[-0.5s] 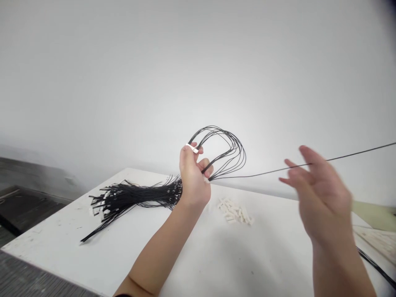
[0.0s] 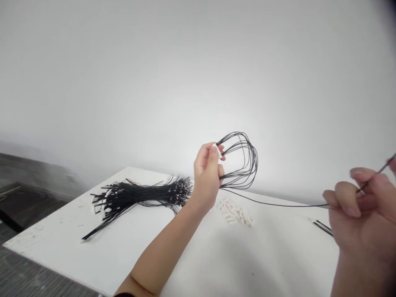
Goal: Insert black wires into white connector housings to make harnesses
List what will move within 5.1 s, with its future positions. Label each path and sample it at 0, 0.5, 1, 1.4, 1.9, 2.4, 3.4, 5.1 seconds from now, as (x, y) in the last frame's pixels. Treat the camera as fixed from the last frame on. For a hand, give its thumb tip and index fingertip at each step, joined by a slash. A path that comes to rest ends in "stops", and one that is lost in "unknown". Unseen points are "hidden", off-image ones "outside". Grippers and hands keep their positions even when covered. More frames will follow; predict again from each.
black wire harness with two white connectors: (240, 162) (263, 175) (266, 179) (261, 188) (261, 195) (262, 195) (258, 194) (298, 189)
left hand: (216, 145)/(221, 152) (233, 155)/(242, 160) (238, 158)/(247, 163) (246, 163)/(256, 169) (247, 165)/(259, 173) (248, 166)/(261, 173) (237, 158)/(243, 168) (229, 177)/(229, 175)
right hand: (356, 177)/(379, 156) (262, 184)/(261, 189) (263, 183)/(261, 194) (260, 185)/(260, 194) (256, 186)/(255, 193) (257, 187)/(255, 192) (263, 183)/(268, 172) (369, 181)/outside

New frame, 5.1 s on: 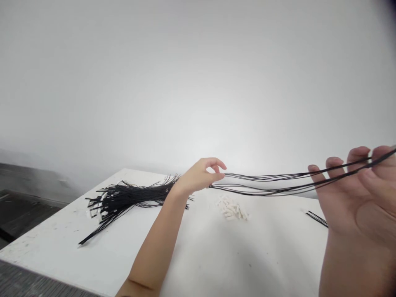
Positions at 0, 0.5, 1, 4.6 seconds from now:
black wire harness with two white connectors: (291, 183) (316, 226) (303, 204) hidden
left hand: (225, 174)/(226, 172) (263, 243)/(259, 239) (278, 200)/(296, 212) (133, 211)/(139, 194)

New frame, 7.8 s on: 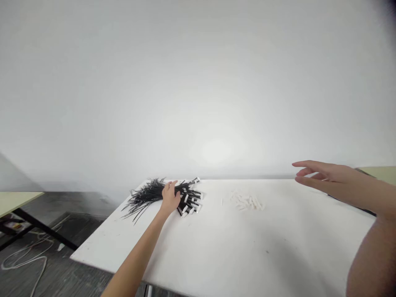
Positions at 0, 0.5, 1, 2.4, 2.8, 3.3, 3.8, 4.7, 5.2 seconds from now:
loose-ended black wire harness with white connector: hidden hidden (103, 169) (244, 187) (235, 195) (205, 180) (210, 168) (242, 210) (244, 203)
small white connector housing: hidden hidden hidden hidden hidden hidden hidden (238, 169) (227, 162)
left hand: (182, 191)/(179, 184) (188, 162)/(185, 165) (114, 155)/(123, 154) (231, 157)/(234, 159) (223, 161)/(223, 171) (178, 153)/(177, 162) (185, 163)/(187, 160) (242, 171)/(237, 185) (227, 156)/(228, 172)
right hand: (300, 177)/(294, 169) (288, 175)/(285, 167) (282, 179)/(278, 168) (239, 178)/(241, 191) (242, 180)/(240, 184) (221, 201)/(222, 196) (252, 161)/(249, 161) (239, 175)/(235, 173) (233, 179)/(234, 189)

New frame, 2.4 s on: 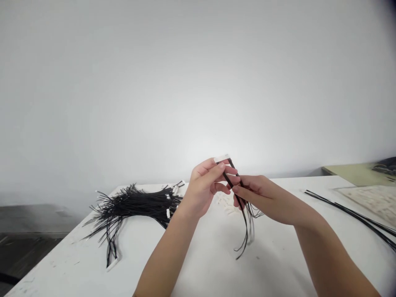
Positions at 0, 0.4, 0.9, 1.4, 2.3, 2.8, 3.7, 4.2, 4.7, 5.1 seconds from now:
loose-ended black wire harness with white connector: (240, 198) (232, 209) (196, 194) (202, 178) (240, 227) (242, 218) (241, 215) (236, 213) (238, 217) (239, 222)
small white connector housing: hidden hidden hidden hidden (233, 176) (221, 168) (219, 169) (218, 168) (224, 172) (230, 175)
left hand: (225, 163)/(228, 164) (216, 168)/(216, 180) (160, 159)/(159, 170) (169, 172)/(172, 169) (238, 179)/(232, 195) (221, 162)/(221, 180) (221, 160)/(218, 180) (219, 161)/(217, 177) (225, 164)/(216, 181) (231, 168)/(228, 187)
right hand: (234, 187)/(236, 201) (234, 186)/(231, 190) (209, 207)/(209, 202) (241, 164)/(238, 164) (234, 183)/(229, 181) (227, 188)/(228, 200) (276, 159)/(274, 165) unknown

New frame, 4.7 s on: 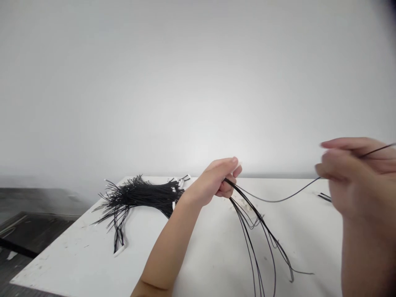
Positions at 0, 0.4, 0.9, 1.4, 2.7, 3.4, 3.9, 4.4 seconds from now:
loose-ended black wire harness with white connector: (255, 216) (255, 221) (257, 217) (256, 221) (256, 224) (255, 207) (256, 207) (257, 212)
small white connector housing: (240, 167) (245, 171) (239, 165) (239, 172) (246, 173) (231, 160) (231, 161) (234, 162)
left hand: (241, 159)/(230, 176) (248, 163)/(242, 183) (243, 160)/(240, 176) (244, 169)/(233, 183) (257, 174)/(238, 187) (233, 155)/(229, 171) (234, 155)/(231, 169) (236, 157)/(233, 172)

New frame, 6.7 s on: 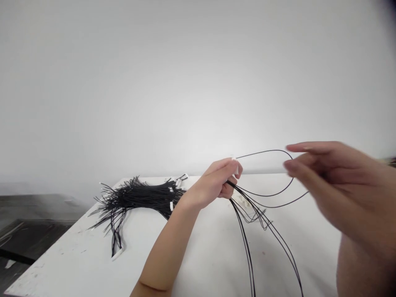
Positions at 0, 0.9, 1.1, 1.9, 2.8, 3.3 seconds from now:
loose-ended black wire harness with white connector: (257, 210) (254, 210) (253, 210) (251, 209) (250, 214) (249, 206)
small white connector housing: (236, 166) (238, 164) (237, 163) (236, 162) (235, 169) (227, 161)
left hand: (241, 161)/(234, 178) (243, 162)/(237, 181) (243, 161)/(234, 180) (242, 165)/(227, 180) (245, 169)/(232, 184) (229, 155)/(226, 172)
right hand: (290, 166)/(292, 149) (258, 167)/(259, 170) (257, 166)/(259, 172) (253, 165)/(256, 171) (251, 164)/(250, 171) (257, 183)/(254, 173)

